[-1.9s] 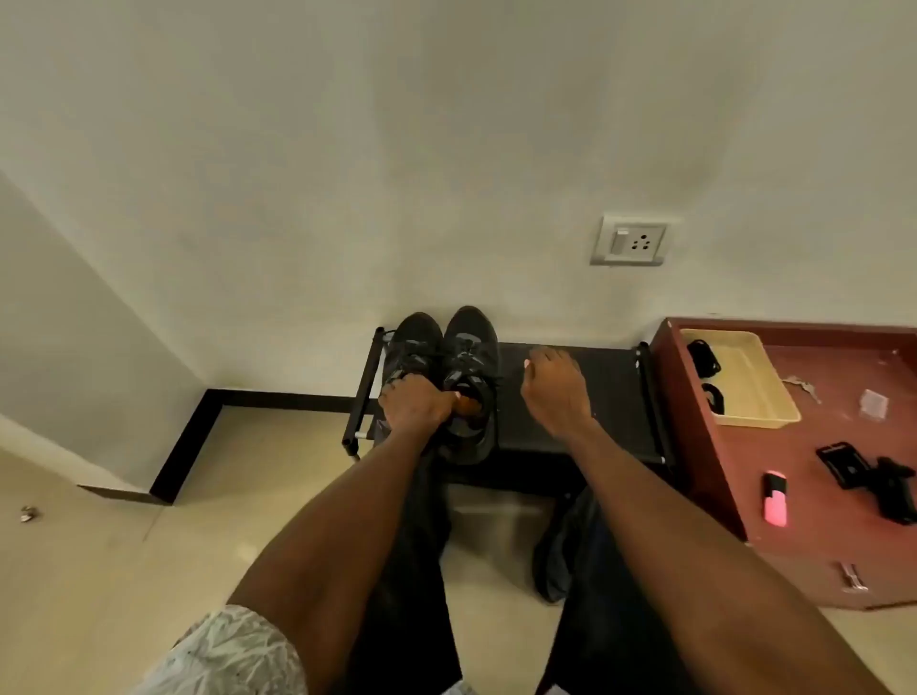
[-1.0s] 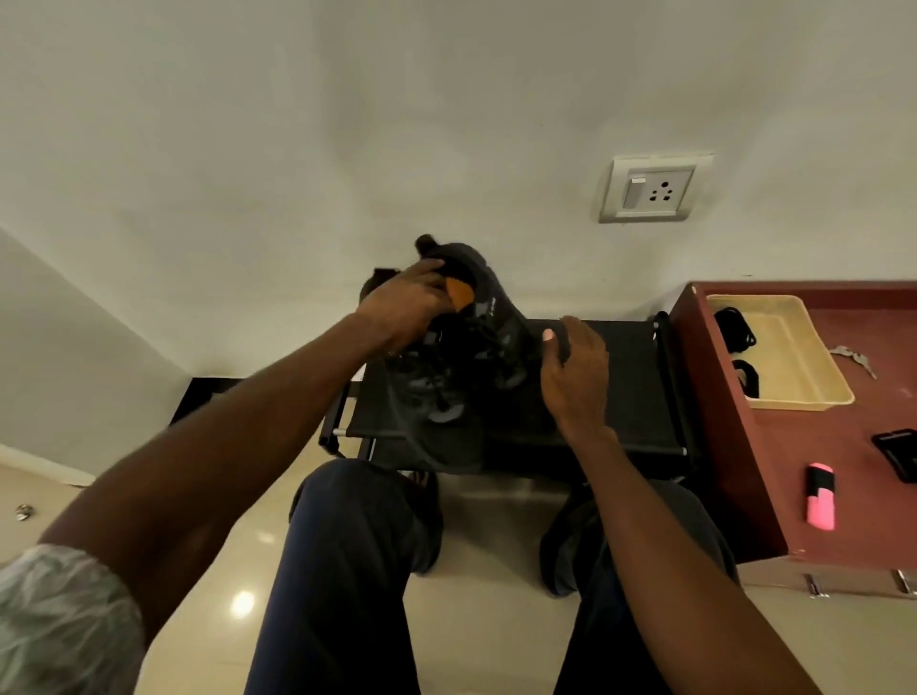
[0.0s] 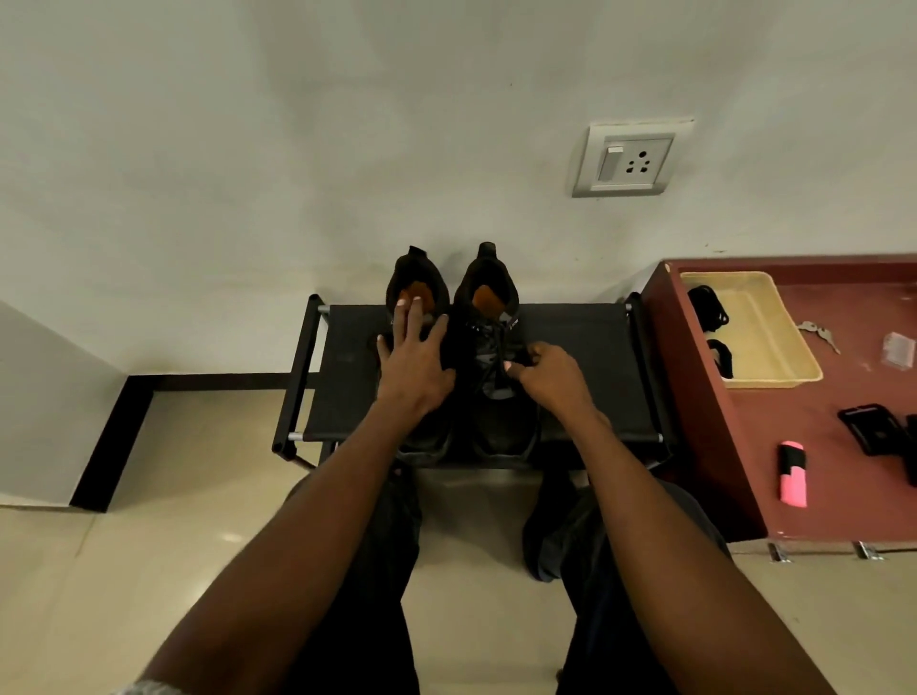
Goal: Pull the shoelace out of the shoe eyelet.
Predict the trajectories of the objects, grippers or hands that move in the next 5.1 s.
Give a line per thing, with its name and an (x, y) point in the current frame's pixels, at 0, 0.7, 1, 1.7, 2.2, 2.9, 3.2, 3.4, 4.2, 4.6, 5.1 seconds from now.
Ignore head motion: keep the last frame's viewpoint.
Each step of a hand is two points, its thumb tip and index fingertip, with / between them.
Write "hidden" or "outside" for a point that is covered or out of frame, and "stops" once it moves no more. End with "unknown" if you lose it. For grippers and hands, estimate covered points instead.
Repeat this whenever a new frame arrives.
black shoelace: (494, 351) (484, 348) (495, 346) (494, 338) (495, 336) (492, 331) (499, 325) (493, 323) (481, 332) (493, 328) (492, 345)
left hand: (453, 370)/(441, 315) (458, 334)/(461, 325) (473, 338)/(455, 313) (459, 305)/(459, 323) (429, 296)/(423, 278) (470, 307)/(475, 324) (367, 283)/(382, 287) (393, 291)/(367, 278) (421, 286)/(426, 289) (351, 283)/(359, 283) (447, 418)/(426, 429)
right hand: (505, 361)/(519, 365) (491, 352)/(514, 371) (530, 340)/(530, 345) (537, 317)/(527, 330) (543, 330)/(526, 332) (513, 321)/(510, 340) (585, 299)/(572, 313) (581, 318)/(580, 310) (488, 337)/(503, 336) (583, 288)/(580, 299) (556, 343)/(552, 354)

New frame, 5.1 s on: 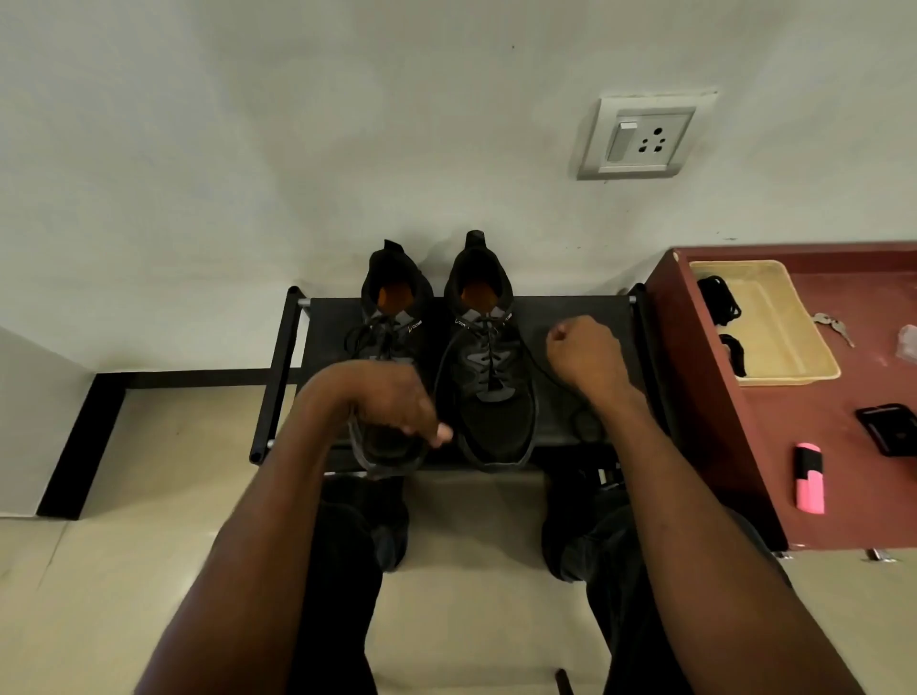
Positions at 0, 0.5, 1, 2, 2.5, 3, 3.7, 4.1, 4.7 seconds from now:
left hand: (443, 429)/(420, 441) (473, 292)/(447, 310) (465, 307)/(453, 319) (493, 324)/(491, 306) (457, 307)/(460, 302) (483, 312)/(486, 307) (490, 314)/(490, 305) (442, 265)/(448, 266) (490, 319)/(489, 311)
right hand: (560, 342)/(555, 353) (477, 292)/(514, 318) (514, 307)/(520, 323) (508, 294)/(502, 272) (498, 303)/(498, 302) stops

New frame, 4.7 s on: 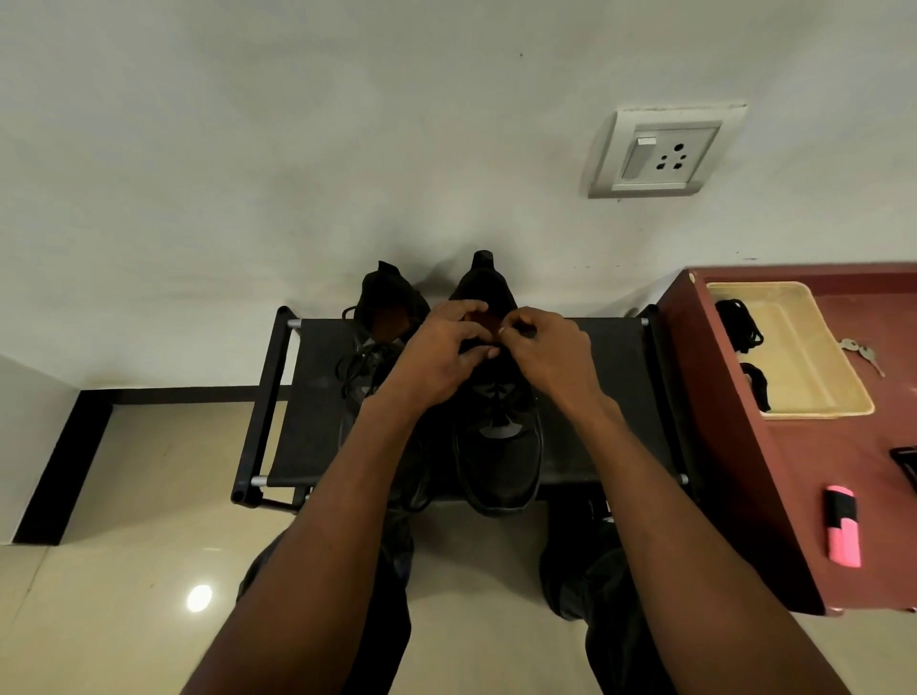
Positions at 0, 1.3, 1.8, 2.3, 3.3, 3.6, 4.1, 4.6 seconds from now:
black shoelace: (493, 368) (492, 388) (486, 379) (505, 367) (491, 370) (517, 373) (523, 380) (493, 386)
left hand: (492, 348)/(491, 338) (459, 330)/(452, 332) (478, 323)/(449, 312) (476, 326)/(449, 309) (458, 317)/(444, 337) (452, 323)/(445, 338) (461, 317)/(443, 336) (483, 322)/(450, 347)
right hand: (507, 326)/(500, 327) (518, 333)/(509, 319) (488, 358)/(485, 349) (558, 336)/(572, 289) (483, 347)/(517, 362) (555, 316)/(561, 340) (576, 321)/(583, 319) (492, 328)/(516, 346)

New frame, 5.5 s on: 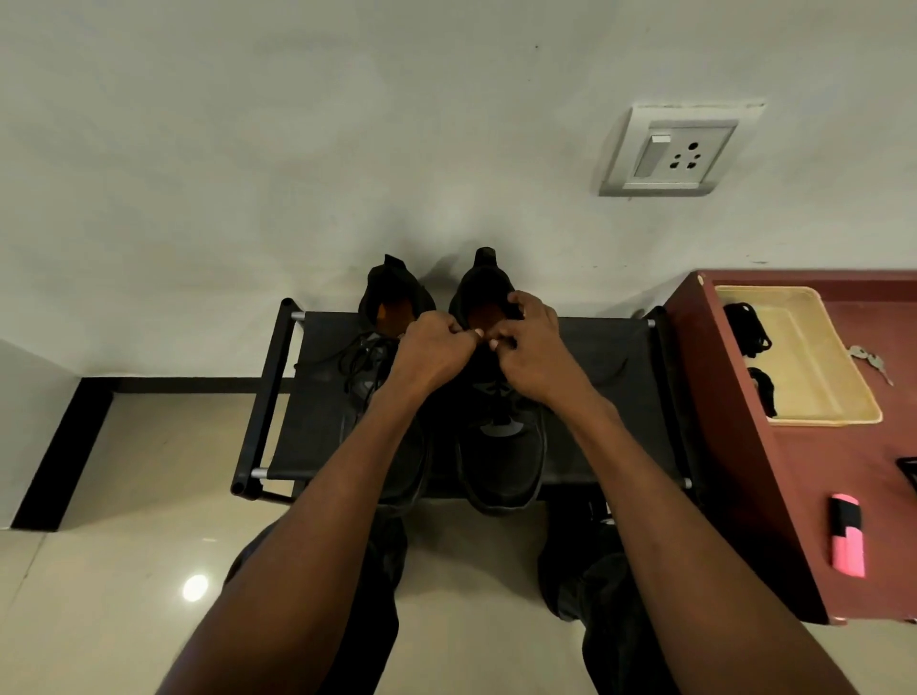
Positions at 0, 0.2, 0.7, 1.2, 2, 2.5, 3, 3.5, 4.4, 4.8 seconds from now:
black shoelace: (493, 367) (494, 364) (486, 371) (537, 364) (539, 377) (508, 372) (557, 378) (501, 390) (492, 375) (510, 381)
left hand: (479, 331)/(462, 351) (464, 339)/(457, 346) (473, 325)/(470, 343) (472, 329)/(469, 345) (470, 330)/(468, 345) (471, 331)/(466, 345) (470, 330)/(464, 345) (467, 334)/(458, 359) (454, 332)/(461, 325) (496, 341)/(496, 337)
right hand: (496, 341)/(485, 341) (513, 331)/(502, 335) (494, 339)/(489, 327) (595, 321)/(586, 304) (587, 304)/(593, 274) (513, 324)/(504, 319) (646, 303)/(660, 290) (528, 329)/(532, 316) (520, 328)/(510, 331) (518, 323)/(509, 329)

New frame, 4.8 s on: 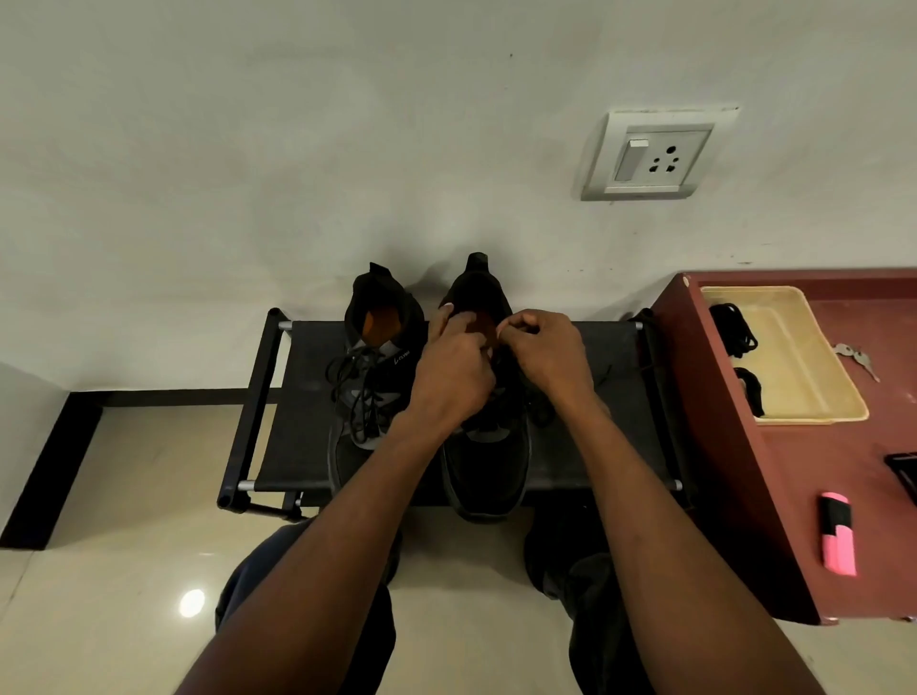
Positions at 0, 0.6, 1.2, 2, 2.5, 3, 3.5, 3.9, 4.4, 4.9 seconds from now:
black shoelace: (497, 385) (492, 384) (465, 374) (461, 375) (482, 392) (493, 381) (477, 377) (495, 386) (479, 391) (471, 385)
left hand: (482, 346)/(483, 342) (477, 334)/(481, 335) (403, 268)/(406, 257) (422, 289)/(399, 266) (441, 339)/(433, 304) (495, 354)/(490, 359) (451, 341)/(454, 346) (486, 365)/(493, 355) (448, 308)/(450, 275) (428, 287)/(440, 294)
right hand: (503, 327)/(495, 334) (501, 325)/(494, 334) (504, 323)/(496, 333) (494, 322)/(496, 335) (527, 353)/(514, 334) (497, 340)/(494, 320) (507, 341)/(496, 343) (508, 331)/(497, 337) stops

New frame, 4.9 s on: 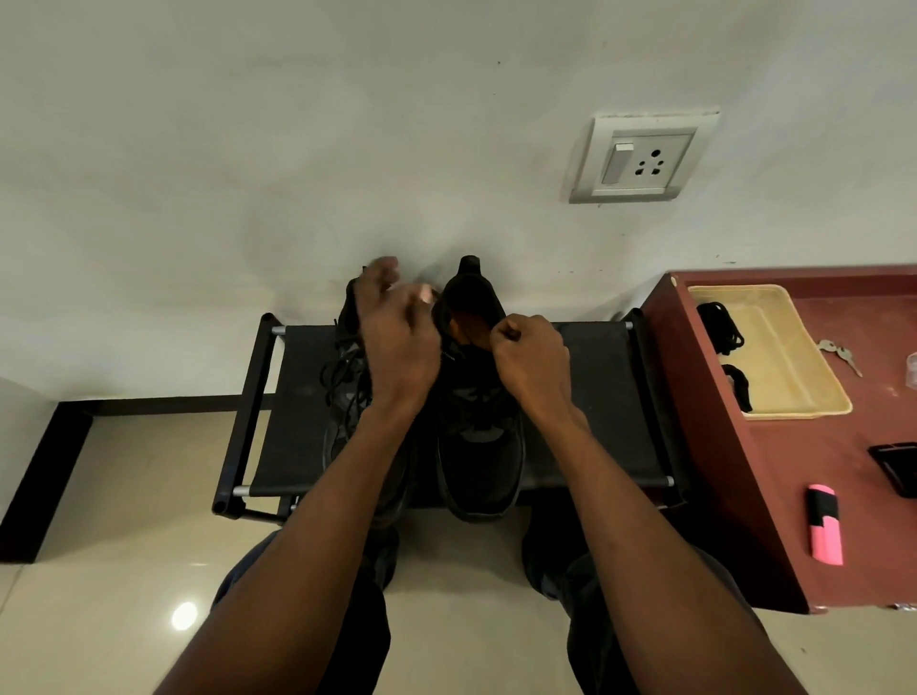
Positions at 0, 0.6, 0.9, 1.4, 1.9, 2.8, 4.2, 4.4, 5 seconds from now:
black shoelace: (464, 387) (483, 392) (466, 388) (477, 392) (453, 376) (469, 398) (488, 383) (486, 386) (463, 384)
left hand: (420, 291)/(432, 297) (481, 357)/(481, 353) (444, 301)/(445, 311) (478, 356)/(477, 342) (376, 292)/(322, 256) (459, 337)/(458, 340) (442, 338)/(452, 334) stops
right hand: (499, 334)/(489, 346) (500, 330)/(489, 341) (499, 332)/(488, 340) (496, 329)/(489, 340) (492, 332)/(486, 343) (473, 366)/(464, 356) (558, 323)/(545, 309) (533, 340)/(524, 297) (472, 368)/(467, 356)

